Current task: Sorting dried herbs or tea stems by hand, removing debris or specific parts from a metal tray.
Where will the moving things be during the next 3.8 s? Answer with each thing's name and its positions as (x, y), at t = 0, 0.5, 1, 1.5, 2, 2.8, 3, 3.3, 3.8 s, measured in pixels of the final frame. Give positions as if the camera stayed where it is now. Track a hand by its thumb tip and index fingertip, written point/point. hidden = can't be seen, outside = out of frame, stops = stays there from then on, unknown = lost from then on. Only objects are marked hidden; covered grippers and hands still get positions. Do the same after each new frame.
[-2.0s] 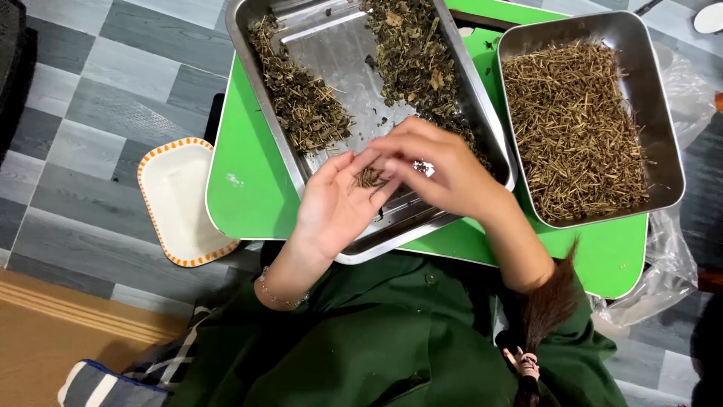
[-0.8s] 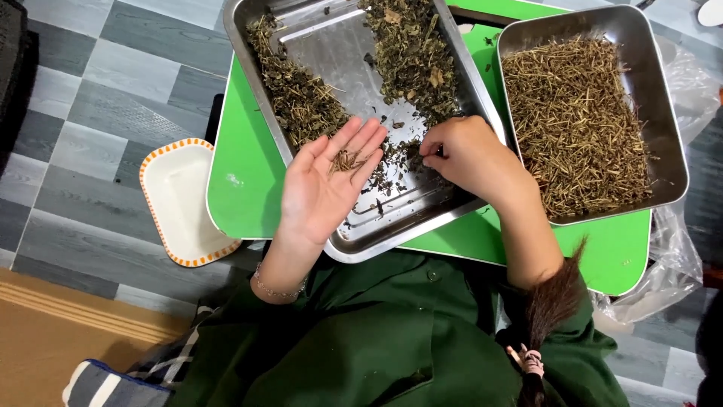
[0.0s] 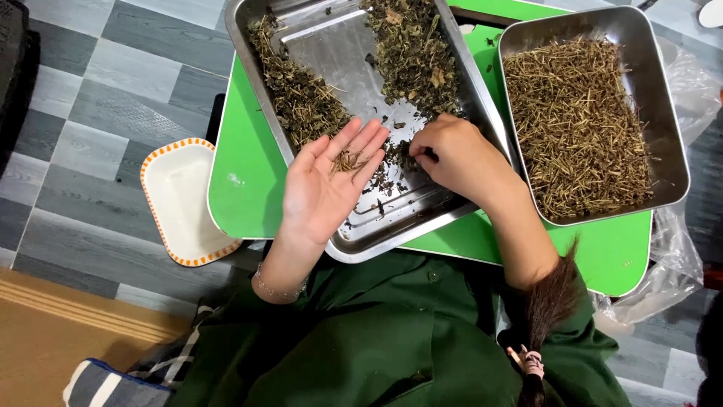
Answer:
small bunch of dried brown stems: (347, 162) (349, 164) (377, 183) (567, 122) hidden hidden hidden hidden hidden
left hand: (326, 136)/(358, 118) (327, 137)/(359, 120) (361, 157)/(397, 149) (586, 74)/(598, 83) (702, 19)/(706, 54) (391, 167)/(395, 163) (397, 155)/(404, 157) (404, 150)/(400, 154) (403, 156)/(405, 154)
right hand: (421, 159)/(419, 156) (421, 153)/(418, 149) (413, 156)/(402, 150) (466, 117)/(455, 109) (464, 125)/(460, 111) (434, 153)/(429, 147) (436, 157)/(431, 153) (429, 158)/(431, 156) (428, 148)/(435, 150)

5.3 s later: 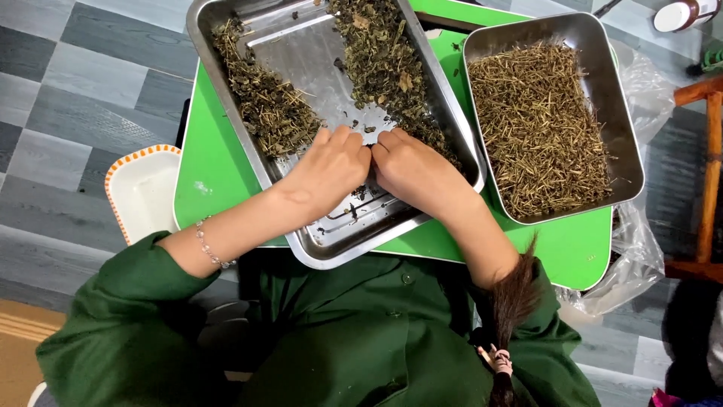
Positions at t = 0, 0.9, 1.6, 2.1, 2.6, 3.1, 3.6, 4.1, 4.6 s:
sparse bunch of short dried stem pieces: hidden hidden hidden hidden (325, 167) (331, 175) (349, 183) (329, 168) (341, 175)
left hand: (348, 158)/(351, 159) (319, 143)/(354, 131) (351, 157)/(377, 146) (318, 149)/(339, 124) (306, 139)/(343, 130) (315, 146)/(352, 136) (331, 160)/(368, 150) (308, 146)/(344, 134) (321, 154)/(360, 146)
right hand: (376, 168)/(383, 162) (380, 170)/(378, 171) (391, 128)/(379, 123) (399, 153)/(392, 145) (398, 169)/(400, 165) (394, 154)/(402, 151) (386, 150)/(373, 147) (395, 170)/(400, 164) (390, 169)/(392, 160)

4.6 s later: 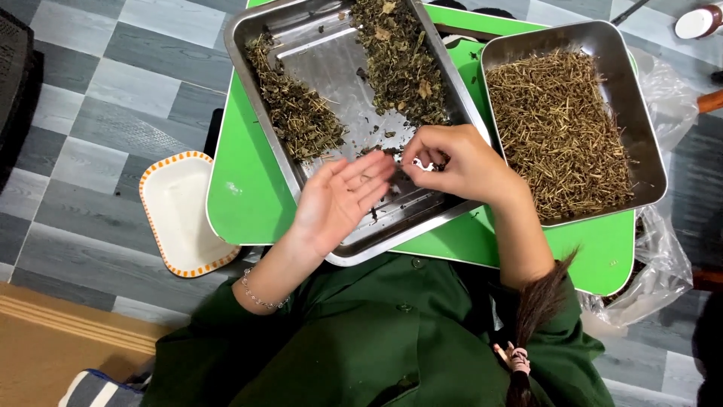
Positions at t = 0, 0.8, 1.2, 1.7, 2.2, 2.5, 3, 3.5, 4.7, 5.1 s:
sparse bunch of short dried stem pieces: (360, 181) (344, 173) (356, 187) (338, 170) (337, 168) (352, 176) (337, 167) stops
left hand: (342, 160)/(379, 153) (326, 148)/(363, 137) (339, 160)/(370, 154) (318, 147)/(354, 133) (318, 146)/(352, 132) (332, 156)/(366, 147) (318, 145)/(346, 129) (321, 145)/(349, 132) (316, 144)/(349, 128) (315, 144)/(347, 127)
right hand: (408, 176)/(410, 166) (398, 171)/(407, 166) (376, 171)/(370, 166) (394, 180)/(401, 178) (391, 183)/(396, 179) (370, 167)/(366, 165) (381, 181)/(384, 178) (393, 175)/(398, 173) (378, 190)/(382, 178) (372, 187)/(377, 182)

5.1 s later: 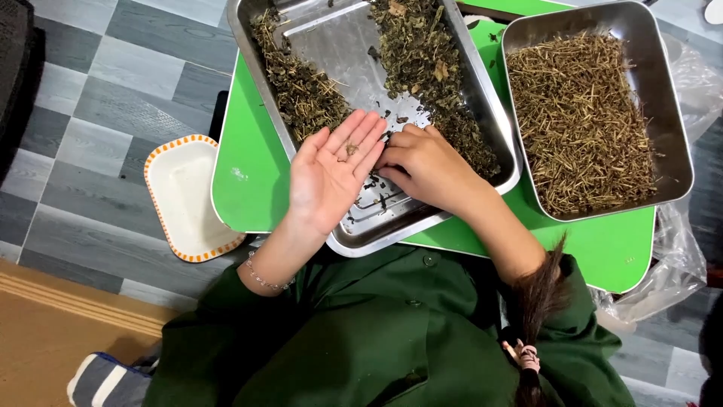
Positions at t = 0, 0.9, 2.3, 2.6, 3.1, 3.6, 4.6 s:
sparse bunch of short dried stem pieces: (349, 151) (357, 157) (350, 153) (350, 153) (350, 153) (366, 164) (364, 163)
left hand: (324, 128)/(358, 111) (334, 132)/(372, 121) (323, 128)/(358, 112) (325, 128)/(359, 112) (325, 128)/(359, 113) (344, 137)/(382, 133) (342, 135)/(380, 127)
right hand: (383, 175)/(388, 170) (392, 162)/(395, 163) (413, 170)/(417, 165) (420, 168)/(426, 161) (407, 165)/(416, 161) (386, 156)/(380, 158) (395, 143)/(398, 134)

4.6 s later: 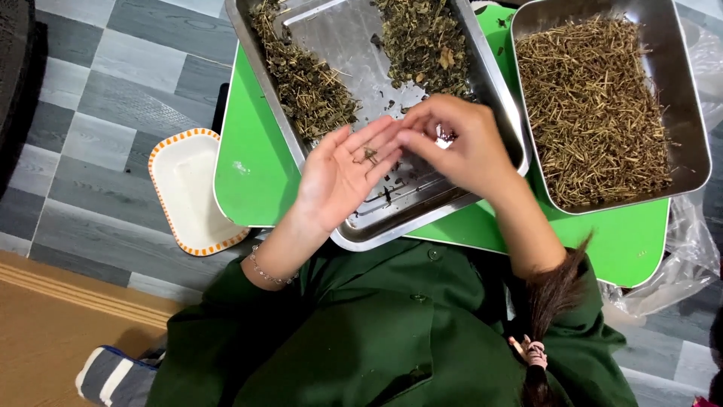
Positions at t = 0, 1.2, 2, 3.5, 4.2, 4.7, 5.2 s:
sparse bunch of short dried stem pieces: (367, 156) (370, 162) (356, 148) stops
left hand: (345, 127)/(384, 118) (350, 130)/(391, 128) (334, 121)/(366, 109) stops
right hand: (400, 135)/(402, 125) (400, 136)/(401, 134) (400, 167)/(407, 156) (406, 151)/(411, 146) (422, 137)/(426, 133) (428, 121)/(434, 120) (411, 141)/(411, 135)

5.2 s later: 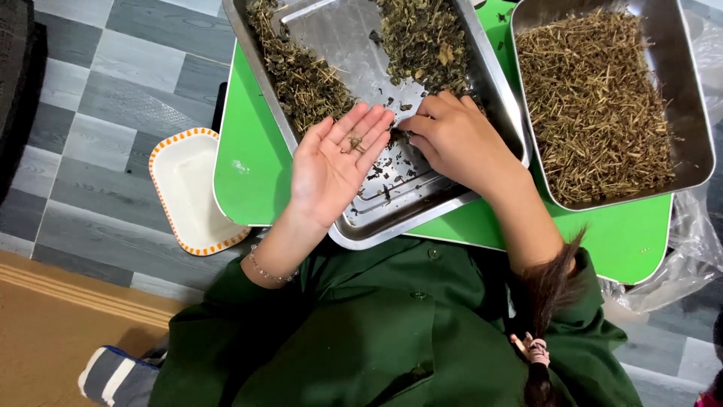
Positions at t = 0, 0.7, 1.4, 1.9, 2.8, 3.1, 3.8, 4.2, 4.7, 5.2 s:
sparse bunch of short dried stem pieces: (354, 144) (354, 142) (355, 144) (354, 142) (362, 147) (371, 155) (352, 143) (354, 145) (349, 141) (350, 140)
left hand: (328, 118)/(362, 103) (328, 116)/(361, 102) (328, 115)/(362, 102) (329, 114)/(363, 101) (336, 116)/(376, 106) (351, 123)/(392, 120) (325, 116)/(362, 95) (328, 118)/(366, 100) (323, 114)/(360, 93) (322, 116)/(358, 94)
right hand: (410, 138)/(411, 133) (415, 142)/(418, 127) (408, 132)/(411, 131) (404, 132)/(416, 132) (417, 143)/(414, 126) (404, 132)/(387, 126) (422, 131)/(421, 127) (421, 120)/(424, 119) (398, 137)/(391, 131) (398, 151)/(398, 145)

